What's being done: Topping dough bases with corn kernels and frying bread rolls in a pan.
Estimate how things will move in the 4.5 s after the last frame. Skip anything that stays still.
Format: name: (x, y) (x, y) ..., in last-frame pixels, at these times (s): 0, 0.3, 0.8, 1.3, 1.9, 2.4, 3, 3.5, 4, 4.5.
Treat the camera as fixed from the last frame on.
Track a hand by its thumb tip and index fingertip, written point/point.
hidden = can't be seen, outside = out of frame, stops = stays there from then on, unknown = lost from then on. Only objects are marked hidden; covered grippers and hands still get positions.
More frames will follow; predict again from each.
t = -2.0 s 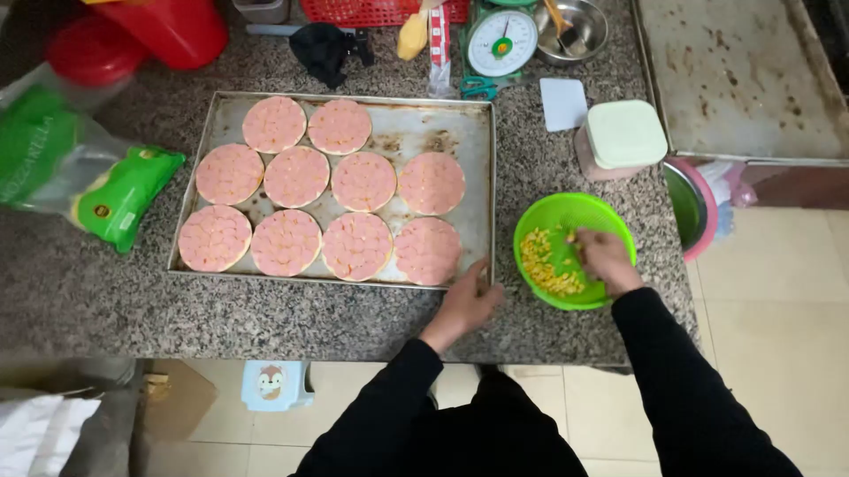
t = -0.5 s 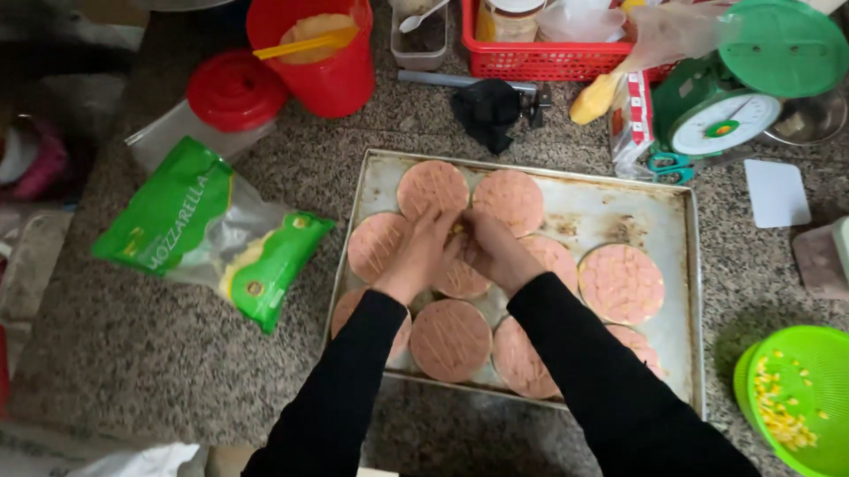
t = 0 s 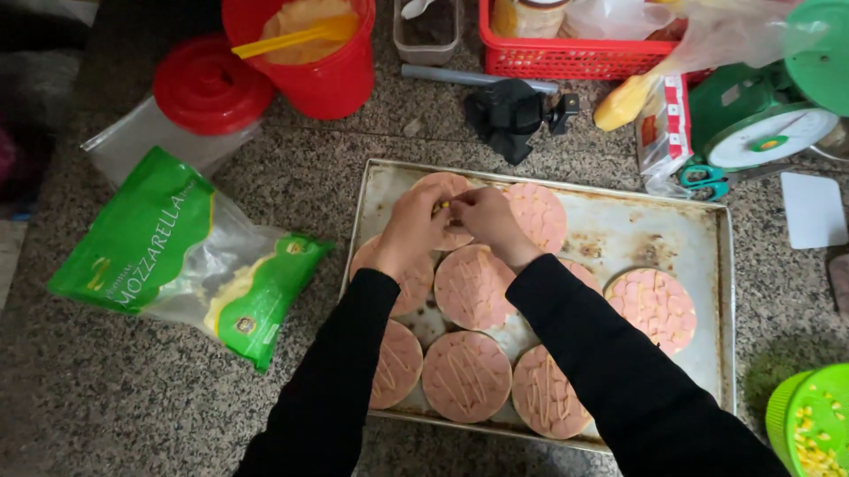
left hand: (448, 214)/(453, 203) (443, 201)/(450, 199) (431, 199)/(439, 191) (438, 216)/(442, 211) (446, 214)/(455, 215) (418, 210)/(429, 203) (434, 177)/(446, 166) (504, 263)/(518, 251) (735, 423)/(723, 377) (754, 427)/(734, 378)
right hand: (445, 208)/(444, 207) (457, 196)/(454, 189) (459, 195)/(451, 184) (461, 197)/(458, 188) (454, 211)/(449, 206) (466, 200)/(460, 194) (479, 195)/(472, 188) (587, 255)/(571, 262) (803, 384)/(799, 384) (740, 406)/(728, 391)

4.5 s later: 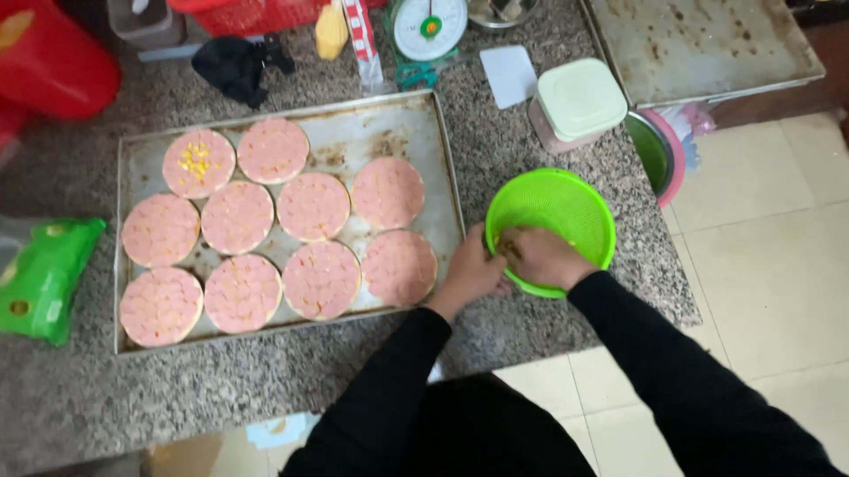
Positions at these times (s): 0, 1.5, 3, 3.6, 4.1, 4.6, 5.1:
handful of corn kernels: (509, 248) (531, 224) (292, 149) (282, 150) (277, 150) (269, 146) (269, 146)
left hand: (504, 260)/(493, 230) (443, 241)/(442, 224) (287, 146)/(293, 130) (291, 148)/(296, 130) (269, 156)/(283, 144) (265, 159)/(269, 152) (260, 170)/(264, 150)
right hand: (505, 251)/(504, 244) (524, 197)/(515, 211) (315, 139)/(307, 131) (303, 149)/(296, 143) (300, 152)/(300, 145) (311, 149)/(301, 146) (313, 138)/(300, 133)

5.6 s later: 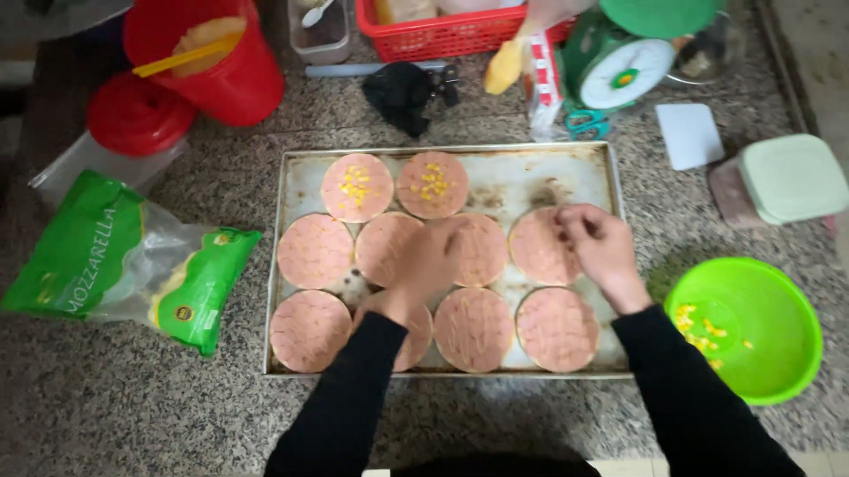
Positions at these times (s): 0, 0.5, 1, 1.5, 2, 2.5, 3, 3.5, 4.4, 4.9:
green plastic colander: (743, 330) (743, 330) (723, 328) stops
handful of corn kernels: hidden hidden hidden (708, 318) (722, 324) (450, 286) (317, 253) (320, 245) (313, 244) (309, 244)
left hand: (462, 235)/(472, 221) (654, 341)/(631, 299) (678, 344)/(668, 317) (633, 336)/(621, 319) (603, 337)/(600, 319) (457, 303)/(441, 262) (329, 255)/(328, 239) (309, 237)/(321, 226) (307, 259)/(318, 251) (289, 249)/(300, 243)
right hand: (570, 215)/(560, 213) (691, 313)/(697, 307) (642, 320)/(639, 324) (691, 297)/(679, 313) (712, 284)/(706, 299) (444, 241)/(432, 265) (321, 249)/(322, 254) (338, 225)/(330, 221) (334, 235)/(337, 228) (339, 227)/(338, 223)

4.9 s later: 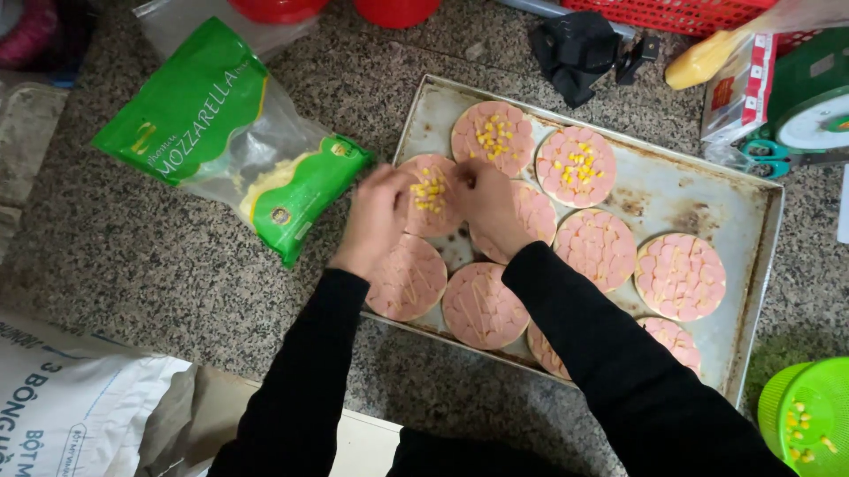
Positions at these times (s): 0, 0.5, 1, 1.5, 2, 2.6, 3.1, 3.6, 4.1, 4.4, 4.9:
green plastic colander: (819, 424) (819, 424) (819, 424) (819, 424) (819, 424) (822, 426) (840, 439) outside (829, 431) (842, 436) (842, 436)
handful of corn kernels: hidden hidden hidden hidden hidden hidden hidden hidden (810, 411) (820, 416) (572, 281)
left hand: (407, 190)/(419, 187) (422, 190)/(431, 176) (402, 223)/(410, 213) (401, 227)/(411, 212) (435, 234)/(438, 219) (756, 416)/(731, 364) (776, 436)/(762, 370) (802, 452)/(784, 382) (763, 420)/(734, 364) (771, 400)/(760, 373) (559, 291)/(568, 262)
right hand: (454, 181)/(450, 175) (456, 181)/(455, 178) (434, 193)/(425, 188) (491, 205)/(479, 201) (667, 284)/(650, 281) (761, 364)/(759, 357) (775, 406)/(783, 391) (721, 392)/(711, 393) (808, 379)/(777, 394) (816, 366)/(797, 390) (577, 253)/(557, 262)

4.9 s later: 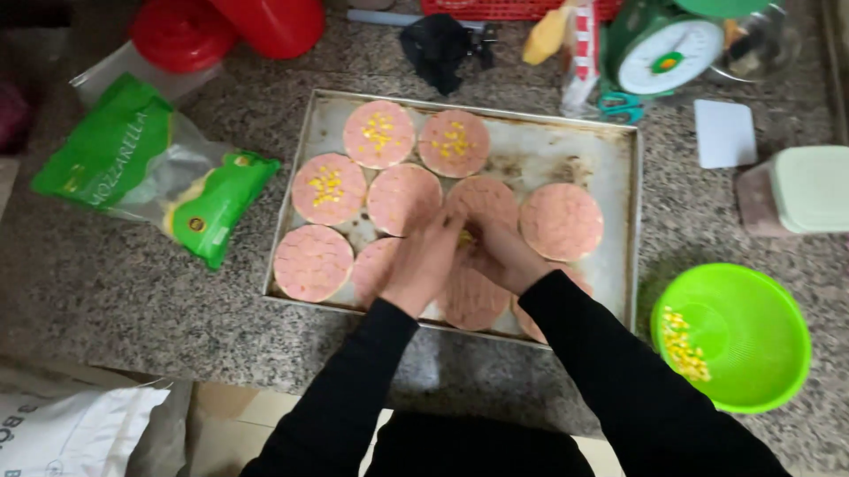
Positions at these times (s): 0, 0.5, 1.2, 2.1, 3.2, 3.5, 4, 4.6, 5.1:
handful of corn kernels: (466, 237) (407, 199) (408, 199) (411, 202) (404, 190) stops
left hand: (460, 251)/(463, 223) (408, 199)/(412, 188) (394, 191)/(405, 188) (406, 178)/(416, 184) (404, 213)/(407, 204) (378, 218)/(394, 197) (407, 222)/(419, 199) (625, 304)/(632, 277) (647, 333)/(626, 290)
right hand: (468, 213)/(454, 224) (420, 198)/(421, 196) (420, 184)/(418, 176) (423, 192)/(423, 189) (435, 183)/(439, 185) (445, 200)/(438, 196) (474, 229)/(470, 228) (651, 275)/(625, 280) (640, 326)/(641, 323)

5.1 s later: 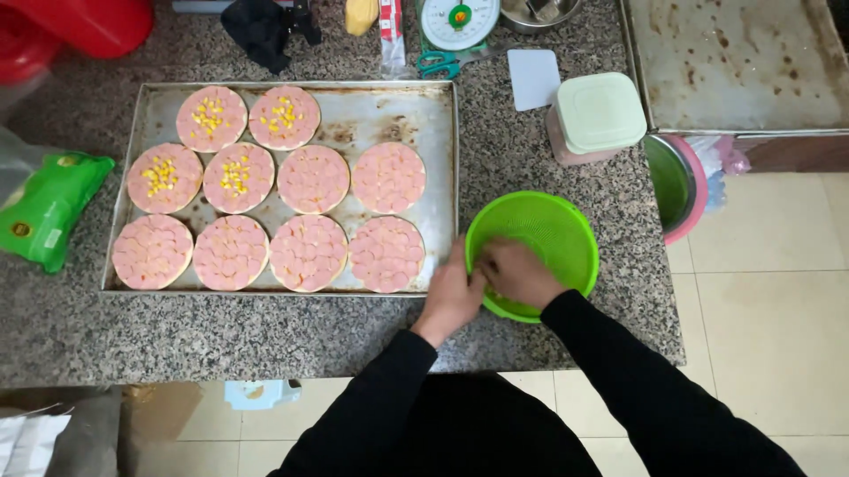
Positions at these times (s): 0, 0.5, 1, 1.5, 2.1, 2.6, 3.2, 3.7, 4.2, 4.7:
handful of corn kernels: hidden hidden (500, 254) (508, 258) (392, 209) (322, 178) (315, 175) (314, 182) (313, 176) (311, 176)
left hand: (480, 270)/(465, 235) (479, 259)/(470, 232) (474, 255)/(468, 229) (441, 248)/(442, 230) (387, 209)/(388, 181) (322, 181)/(327, 170) (302, 160)/(314, 153) (304, 170)/(320, 154) (299, 186)/(306, 179) (292, 187)/(306, 181)
right hand: (479, 266)/(485, 265) (481, 272)/(489, 261) (501, 239)/(500, 251) (507, 231)/(502, 251) (379, 182)/(380, 201) (338, 180)/(339, 183) (342, 167)/(339, 164) (335, 174)/(333, 168) (352, 180)/(351, 173) (348, 176)/(351, 174)

